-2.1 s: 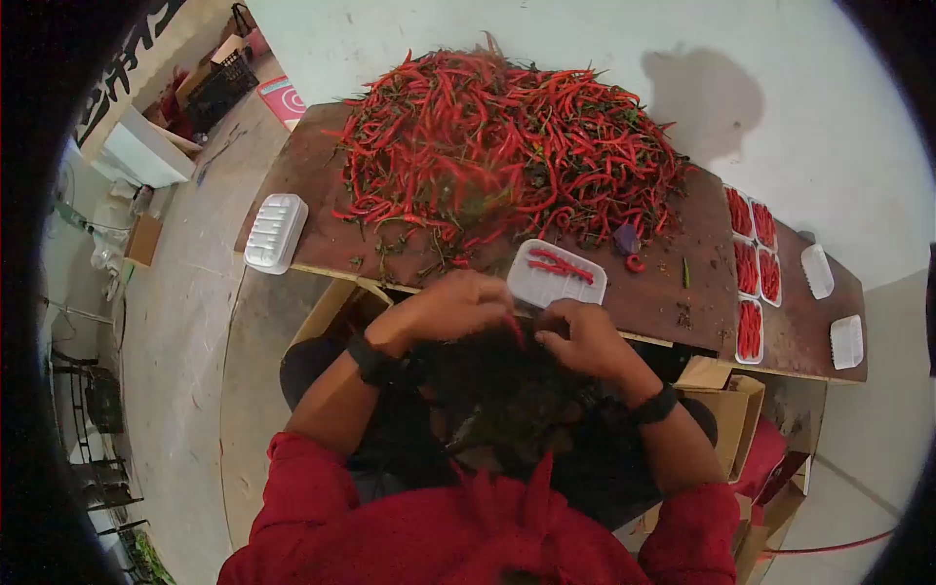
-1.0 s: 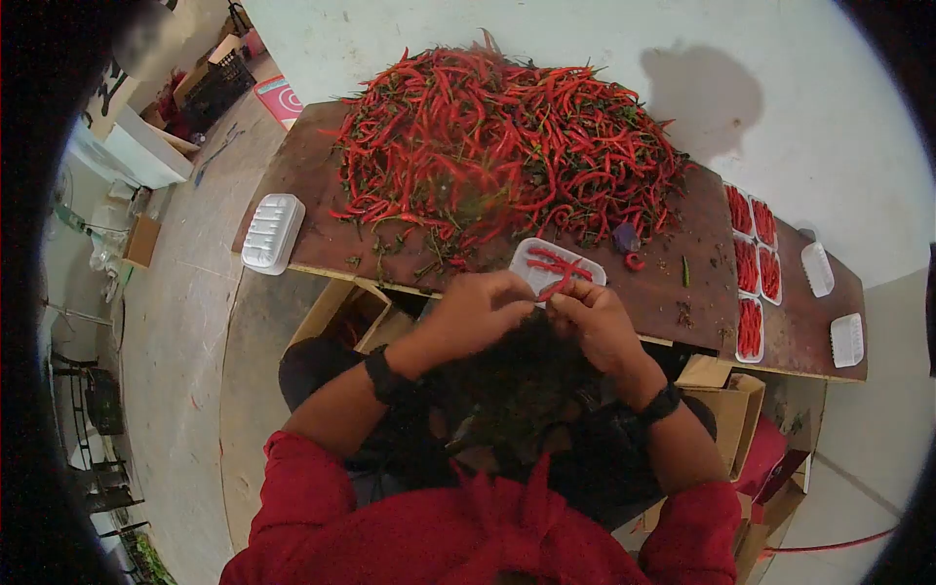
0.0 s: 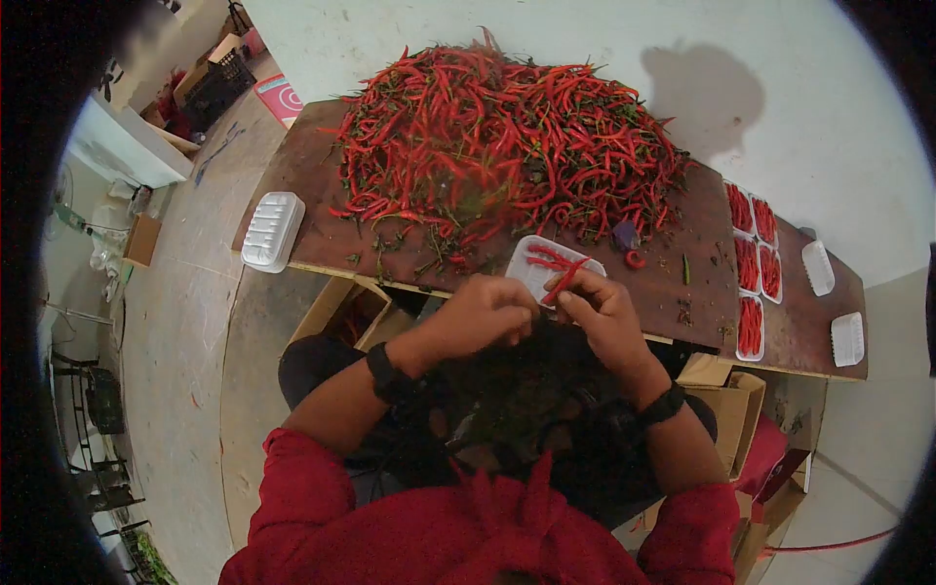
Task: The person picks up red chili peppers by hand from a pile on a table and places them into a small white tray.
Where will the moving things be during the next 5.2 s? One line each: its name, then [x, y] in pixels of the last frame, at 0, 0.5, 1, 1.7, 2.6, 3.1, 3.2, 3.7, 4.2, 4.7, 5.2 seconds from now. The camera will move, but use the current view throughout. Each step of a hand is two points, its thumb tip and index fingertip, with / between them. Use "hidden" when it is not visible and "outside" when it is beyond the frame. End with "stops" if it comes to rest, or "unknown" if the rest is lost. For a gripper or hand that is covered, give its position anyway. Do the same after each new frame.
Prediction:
red chili pepper: [563, 281] [551, 289] [570, 265] [565, 265] [568, 261] [554, 261] stops
left hand: [528, 316]/[533, 318] [528, 311]/[533, 313] [525, 342]/[522, 330] [549, 266]/[548, 260] [546, 265]/[559, 254] [485, 226]/[481, 213] [480, 230]/[475, 219] [479, 224]/[471, 211] [521, 305]/[521, 289] [518, 305]/[521, 293] [522, 311]/[529, 304]
right hand: [559, 298]/[547, 291] [552, 311]/[545, 300] [595, 277]/[599, 264] [582, 283]/[586, 277] [586, 274]/[587, 267] [585, 277]/[594, 262] [583, 278]/[594, 264] [583, 284]/[591, 272] [550, 296]/[548, 274] [546, 307]/[546, 297] [551, 315]/[550, 311]

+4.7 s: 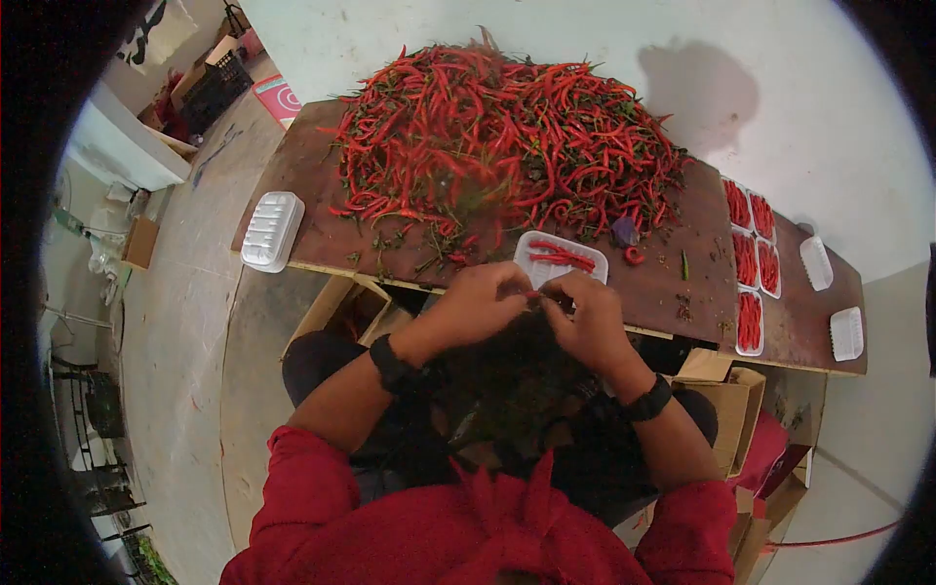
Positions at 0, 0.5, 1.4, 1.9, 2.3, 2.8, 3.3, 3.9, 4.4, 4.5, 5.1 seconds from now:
red chili pepper: [531, 297] [536, 304] [534, 283] [532, 297] [556, 278] [564, 264] [565, 262] [549, 261] [549, 261] [549, 261] hidden
left hand: [520, 301]/[523, 290] [523, 308]/[530, 300] [521, 262]/[516, 266] [531, 290]/[535, 281] [548, 280]/[552, 271] [540, 268]/[548, 255] [542, 262]/[548, 254] [516, 231]/[518, 219] [493, 237]/[489, 234] [495, 234]/[491, 234] [505, 294]/[503, 284]
right hand: [547, 303]/[547, 293] [552, 311]/[551, 308] [547, 307]/[544, 306] [540, 304]/[533, 303] [553, 294]/[550, 294] [585, 277]/[584, 270] [575, 284]/[572, 275] [577, 284]/[577, 270] [573, 290]/[575, 274] [572, 292]/[574, 276] [557, 263]/[544, 277]

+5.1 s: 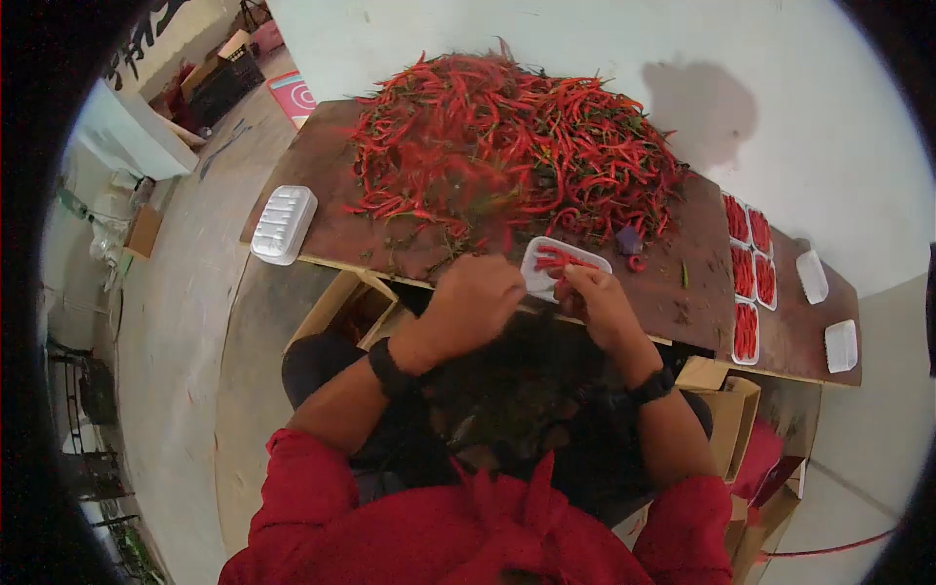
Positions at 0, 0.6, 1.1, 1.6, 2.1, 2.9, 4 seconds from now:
red chili pepper: [566, 292] [559, 279] [567, 281] [572, 267] [575, 280] [579, 271] [579, 271]
left hand: [517, 292]/[516, 283] [531, 312]/[526, 301] [537, 297]/[527, 291] [535, 332]/[538, 320] [559, 283]/[559, 277] [559, 276]/[563, 262] [561, 271]/[562, 261]
right hand: [567, 266]/[553, 279] [554, 281]/[549, 288] [555, 284]/[559, 289] [579, 277]/[578, 275] [583, 290]/[581, 280] [593, 287]/[595, 274] [592, 286]/[599, 272]

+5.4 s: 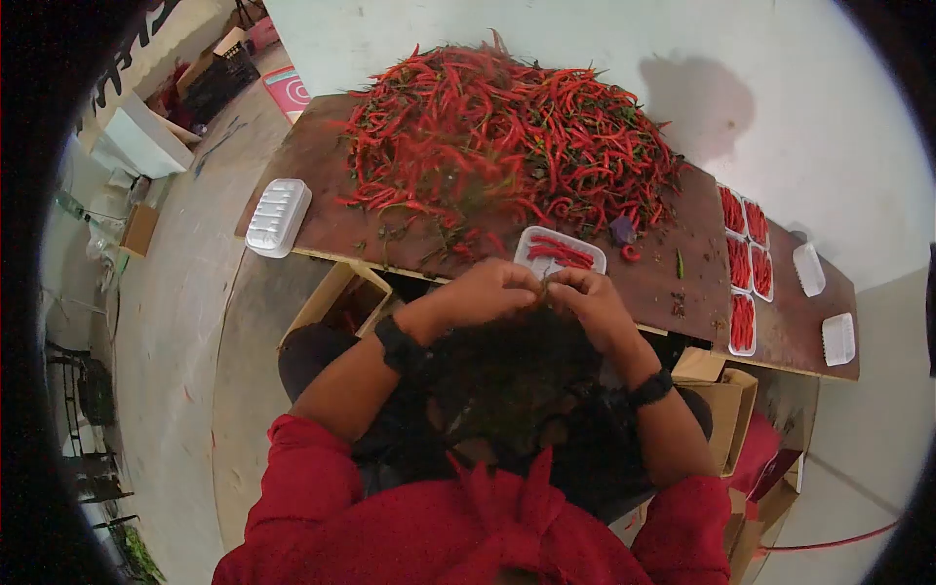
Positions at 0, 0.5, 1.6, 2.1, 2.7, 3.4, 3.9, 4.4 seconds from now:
red chili pepper: [543, 291] [546, 298] [557, 314] [541, 326] [550, 302] [555, 306] [554, 275] [566, 259]
left hand: [533, 300]/[540, 303] [497, 326]/[502, 311] [544, 318]/[537, 323] [548, 319]/[536, 326] [541, 298]/[541, 291] [544, 308]/[553, 297] [546, 276]/[549, 265] [550, 258]/[544, 248]
right hand: [549, 291]/[546, 289] [567, 289]/[563, 287] [566, 314]/[561, 318] [560, 316]/[565, 310] [560, 302]/[556, 309] [556, 308]/[553, 321] [568, 284]/[569, 284] [578, 280]/[580, 277]

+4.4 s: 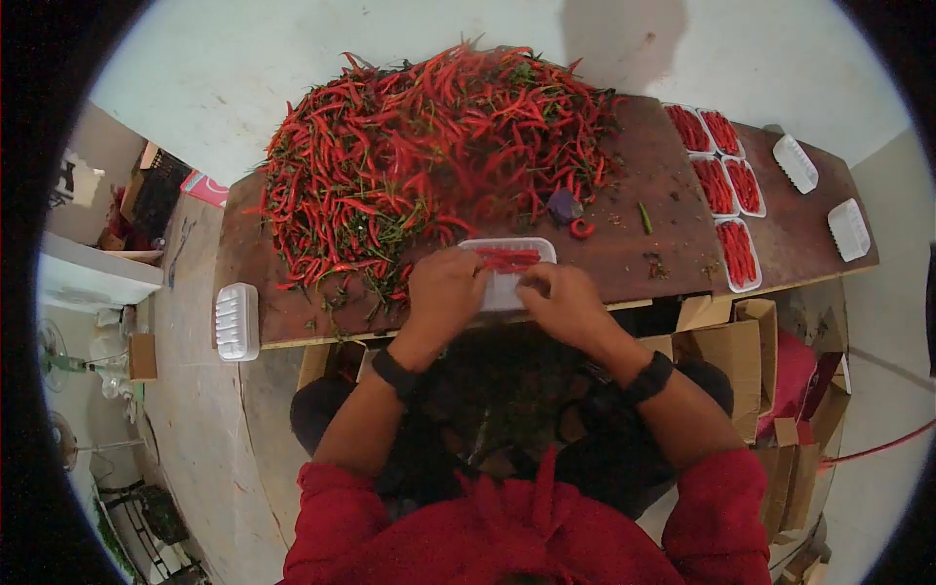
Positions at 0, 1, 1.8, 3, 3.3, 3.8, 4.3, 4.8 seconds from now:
red chili pepper: hidden hidden [430, 226] [505, 266] [501, 277] [503, 267] [504, 269] [511, 266]
left hand: [486, 274]/[477, 265] [441, 238]/[438, 218] [422, 248]/[412, 232] [488, 312]/[473, 304] [492, 308]/[478, 318] [481, 317]/[476, 314] [483, 288]/[480, 275] [491, 281]/[496, 264]
right hand: [520, 292]/[526, 283] [522, 299]/[526, 293] [516, 306]/[518, 297] [489, 287]/[489, 291] [489, 298]/[490, 290] [523, 276]/[518, 250] [527, 281]/[526, 268] [530, 280]/[531, 263]

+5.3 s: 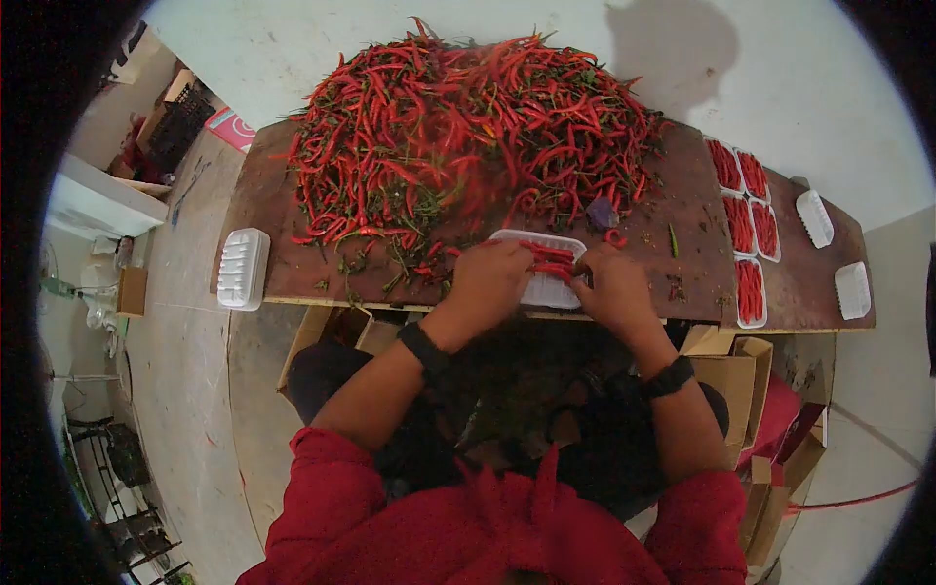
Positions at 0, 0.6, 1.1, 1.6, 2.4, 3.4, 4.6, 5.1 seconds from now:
red chili pepper: [550, 266] [531, 265] [531, 265] hidden hidden hidden hidden hidden
red chili pepper: hidden hidden hidden [457, 235] [508, 326] [508, 307] [528, 269] [525, 266]
left hand: [526, 276]/[527, 264] [456, 214]/[454, 203] [443, 225]/[435, 218] [428, 265]/[426, 266] [473, 310]/[469, 296] [491, 332]/[494, 319] [507, 280]/[505, 266] [501, 277]/[496, 265]
right hand: [578, 283]/[584, 271] [573, 282]/[580, 272] [558, 295]/[565, 280] [498, 284]/[498, 254] [493, 305]/[493, 309] [512, 308]/[496, 286] [551, 278]/[557, 267] [546, 277]/[551, 266]

